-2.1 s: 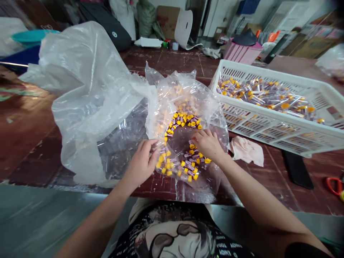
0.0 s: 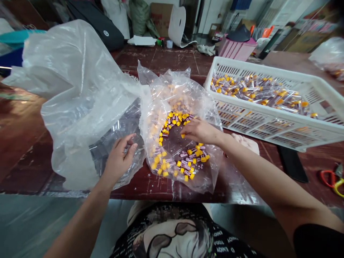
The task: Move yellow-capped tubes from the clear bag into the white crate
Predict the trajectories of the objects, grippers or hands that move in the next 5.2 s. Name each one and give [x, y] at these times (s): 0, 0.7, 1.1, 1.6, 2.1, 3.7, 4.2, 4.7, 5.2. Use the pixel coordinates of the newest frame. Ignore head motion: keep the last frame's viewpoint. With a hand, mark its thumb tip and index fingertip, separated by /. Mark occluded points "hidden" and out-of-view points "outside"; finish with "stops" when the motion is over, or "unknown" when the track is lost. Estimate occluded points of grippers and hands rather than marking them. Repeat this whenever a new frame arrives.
yellow-capped purple tube: hidden hidden hidden hidden hidden hidden hidden [171, 130] [167, 145]
left hand: [136, 145]/[136, 135] [161, 151]/[163, 144] [183, 148]/[185, 146] [183, 147]/[183, 134] unknown
right hand: [183, 138]/[180, 136] [184, 136]/[179, 130] [191, 142]/[186, 134] [200, 136]/[199, 126] [184, 131]/[182, 127] [181, 144]/[175, 136] unknown

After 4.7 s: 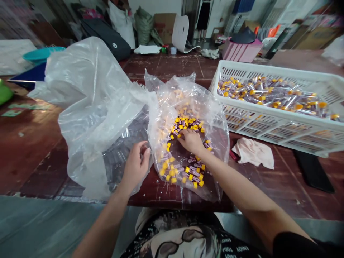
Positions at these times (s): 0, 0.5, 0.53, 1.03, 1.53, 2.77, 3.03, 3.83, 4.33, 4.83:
yellow-capped purple tube: [178, 134] [176, 150] [177, 150] [281, 89] hidden hidden hidden hidden hidden hidden
left hand: [149, 150]/[147, 142] [179, 154]/[179, 147] [180, 154]/[180, 147] [144, 138]/[141, 132] [145, 151]/[144, 144] [194, 146]/[193, 142] [193, 152]/[191, 143] [127, 150]/[128, 142] [126, 149]/[124, 144] [135, 152]/[141, 146]
right hand: [179, 138]/[180, 135] [187, 156]/[178, 147] [187, 156]/[179, 147] [258, 102]/[268, 89] [199, 148]/[193, 144] [204, 146]/[197, 134] [197, 151]/[192, 139] [189, 126]/[185, 125] [189, 122]/[187, 122] [189, 122]/[189, 120]

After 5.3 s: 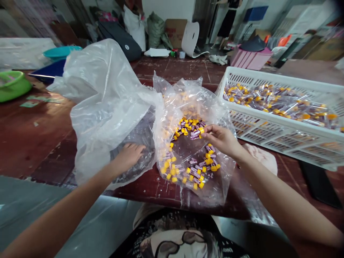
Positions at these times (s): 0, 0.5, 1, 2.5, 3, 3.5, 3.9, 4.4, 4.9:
yellow-capped purple tube: [197, 133] [188, 145] [192, 142] hidden hidden hidden hidden hidden hidden
yellow-capped purple tube: hidden hidden hidden hidden hidden hidden [191, 142] [194, 146] [200, 144]
left hand: [142, 154]/[146, 150] [188, 155]/[189, 150] [208, 152]/[204, 147] [133, 140]/[133, 137] unknown
right hand: [202, 136]/[202, 135] [197, 145]/[194, 144] [191, 161]/[191, 133] [248, 153]/[246, 146] unknown

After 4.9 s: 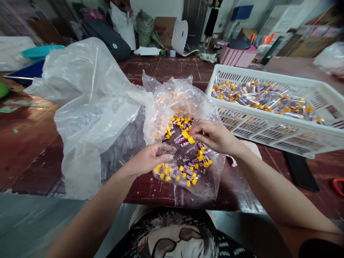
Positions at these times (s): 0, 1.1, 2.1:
yellow-capped purple tube: [182, 136] [272, 85] hidden
yellow-capped purple tube: [188, 142] [188, 140] [176, 142]
left hand: [174, 157]/[176, 152] [143, 139]/[147, 142] [177, 147]/[180, 149]
right hand: [192, 137]/[189, 138] [246, 100]/[272, 77] [179, 157]/[179, 137]

